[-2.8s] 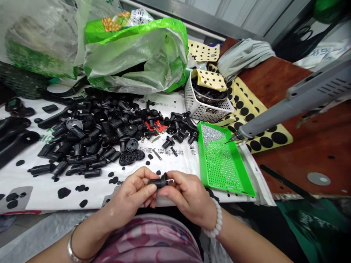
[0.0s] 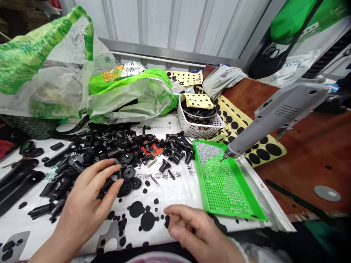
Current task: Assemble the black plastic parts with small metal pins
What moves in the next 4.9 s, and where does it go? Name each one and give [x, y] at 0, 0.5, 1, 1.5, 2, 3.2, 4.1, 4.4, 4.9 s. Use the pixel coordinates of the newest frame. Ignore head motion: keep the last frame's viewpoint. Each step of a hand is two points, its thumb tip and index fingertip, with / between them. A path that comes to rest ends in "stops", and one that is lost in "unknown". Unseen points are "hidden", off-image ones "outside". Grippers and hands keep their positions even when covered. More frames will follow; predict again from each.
black plastic disc: [136, 183] [136, 183] [140, 188] [140, 190] [149, 186] [156, 199] stops
small metal pin: [154, 180] hidden hidden hidden [171, 186] hidden hidden hidden hidden
left hand: [118, 181]/[120, 167] [118, 198]/[121, 188] [140, 190]/[141, 181] [141, 193]/[142, 181] [152, 191]/[151, 177] [159, 201]/[158, 193] [158, 202]/[159, 192] [159, 204]/[158, 191] [158, 203]/[159, 194]
right hand: [170, 228]/[162, 215] [144, 192]/[147, 187] [153, 180]/[155, 180] [158, 187]/[155, 187] [178, 189]/[174, 190] [163, 204]/[161, 212] [170, 209]/[165, 217] [171, 204]/[165, 208] [166, 212]/[164, 218]

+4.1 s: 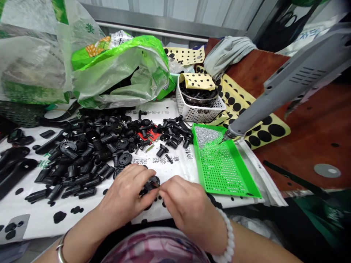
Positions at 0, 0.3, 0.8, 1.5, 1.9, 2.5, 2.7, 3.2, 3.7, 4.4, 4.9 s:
black plastic disc: [152, 183] [152, 183] [153, 184] [154, 191] [153, 195] [154, 189] [155, 191] [156, 193] [152, 191] [171, 190] [169, 193]
small metal pin: hidden hidden hidden hidden hidden [157, 188] [158, 188] [160, 191] [157, 189] [169, 186] [167, 189]
left hand: [155, 184]/[156, 175] [156, 186]/[155, 174] [155, 185]/[156, 177] [161, 202]/[162, 185] [159, 200]/[159, 203] [150, 188]/[150, 200] [152, 188]/[151, 202] [152, 191]/[154, 204] [151, 188]/[152, 203] [123, 187]/[124, 175] [109, 181]/[110, 170]
right hand: [166, 191]/[162, 198] [167, 186]/[161, 190] [163, 194]/[161, 199] [163, 191]/[157, 193] [162, 199]/[154, 205] [155, 194]/[152, 182] [148, 208]/[149, 178] [146, 211]/[151, 182] [145, 209]/[151, 177] [179, 190]/[174, 188] unknown

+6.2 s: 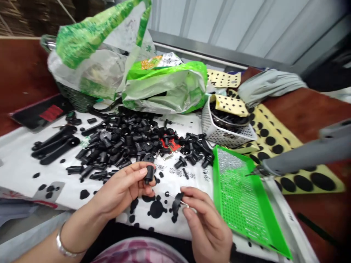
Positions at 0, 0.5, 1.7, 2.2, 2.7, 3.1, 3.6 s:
black plastic cylinder: [149, 173] [165, 188] [168, 200] [167, 204] [167, 203] [169, 204] [170, 200]
left hand: [149, 170]/[154, 167] [164, 184]/[167, 178] [169, 198]/[169, 196] [168, 201]/[169, 202] [169, 198]/[169, 202] [172, 201]/[169, 202] [173, 199]/[171, 199]
right hand: [189, 209]/[185, 203] [192, 212]/[188, 203] [182, 225]/[182, 197] [178, 228]/[172, 196] [178, 222]/[171, 196] [176, 225]/[175, 192] [182, 214]/[176, 192]

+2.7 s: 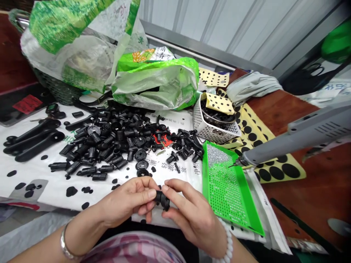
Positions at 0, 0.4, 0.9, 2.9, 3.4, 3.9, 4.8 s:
black plastic disc: [165, 200] [166, 198] [169, 194] hidden hidden [157, 183] hidden
right hand: [168, 212]/[162, 188] [166, 215]/[165, 184] [172, 205]/[167, 184] unknown

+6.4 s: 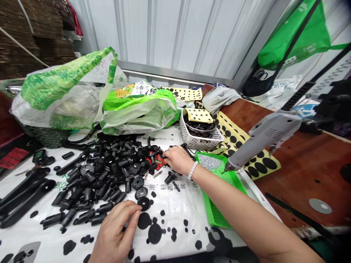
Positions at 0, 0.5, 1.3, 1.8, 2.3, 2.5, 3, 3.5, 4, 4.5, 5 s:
black plastic disc: [143, 203] [143, 203] [143, 195] [144, 191] [140, 191] [148, 191] [155, 192] [155, 193] [155, 197] [158, 200] [156, 202]
small metal pin: [157, 174] [157, 174] [157, 174] [159, 172] [161, 170] [160, 190] [162, 191] [160, 196] hidden hidden hidden
left hand: [136, 215]/[140, 211] [135, 216]/[141, 213] [150, 191]/[148, 196] [147, 191]/[149, 186] [134, 188]/[136, 181] [141, 188]/[144, 182] [149, 190]/[152, 185] [156, 194]/[151, 186] [154, 196]/[151, 187] [159, 200]/[156, 192] [153, 207]/[157, 194]
right hand: [163, 160]/[164, 158] [146, 149]/[149, 147] [180, 170]/[179, 172] [154, 175]/[158, 173] [165, 176]/[155, 164] [166, 188]/[161, 182] [169, 194]/[164, 196] [167, 199]/[162, 208] [162, 200]/[156, 194] [164, 202]/[156, 204] [162, 204]/[157, 199]

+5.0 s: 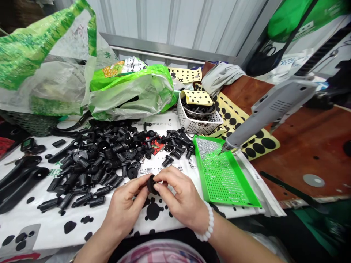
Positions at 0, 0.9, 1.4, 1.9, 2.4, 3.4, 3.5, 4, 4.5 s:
black plastic disc: [152, 184] [156, 190] [157, 194] [158, 195] [171, 186] [150, 203] [149, 204] [146, 207] [151, 208]
small metal pin: hidden [158, 187] [159, 193] [164, 188] [168, 183] hidden hidden hidden hidden
black plastic cylinder: [83, 199] [83, 199] [83, 199] [83, 199] [96, 200] [125, 202] [129, 202] [139, 205] hidden
left hand: [150, 188]/[153, 176] [149, 190]/[157, 189] [149, 193]/[157, 192] [152, 193]/[160, 194] [101, 201]/[105, 192] [131, 201]/[135, 193] [135, 202]/[138, 193] [136, 203]/[148, 194] [143, 207]/[156, 197]
right hand: [158, 185]/[153, 180] [148, 205]/[152, 181] [147, 216]/[153, 183] [162, 195]/[157, 193] [175, 187]/[174, 185] [157, 201]/[154, 198] [155, 202]/[152, 200] [152, 207]/[145, 207] [153, 217]/[150, 196]

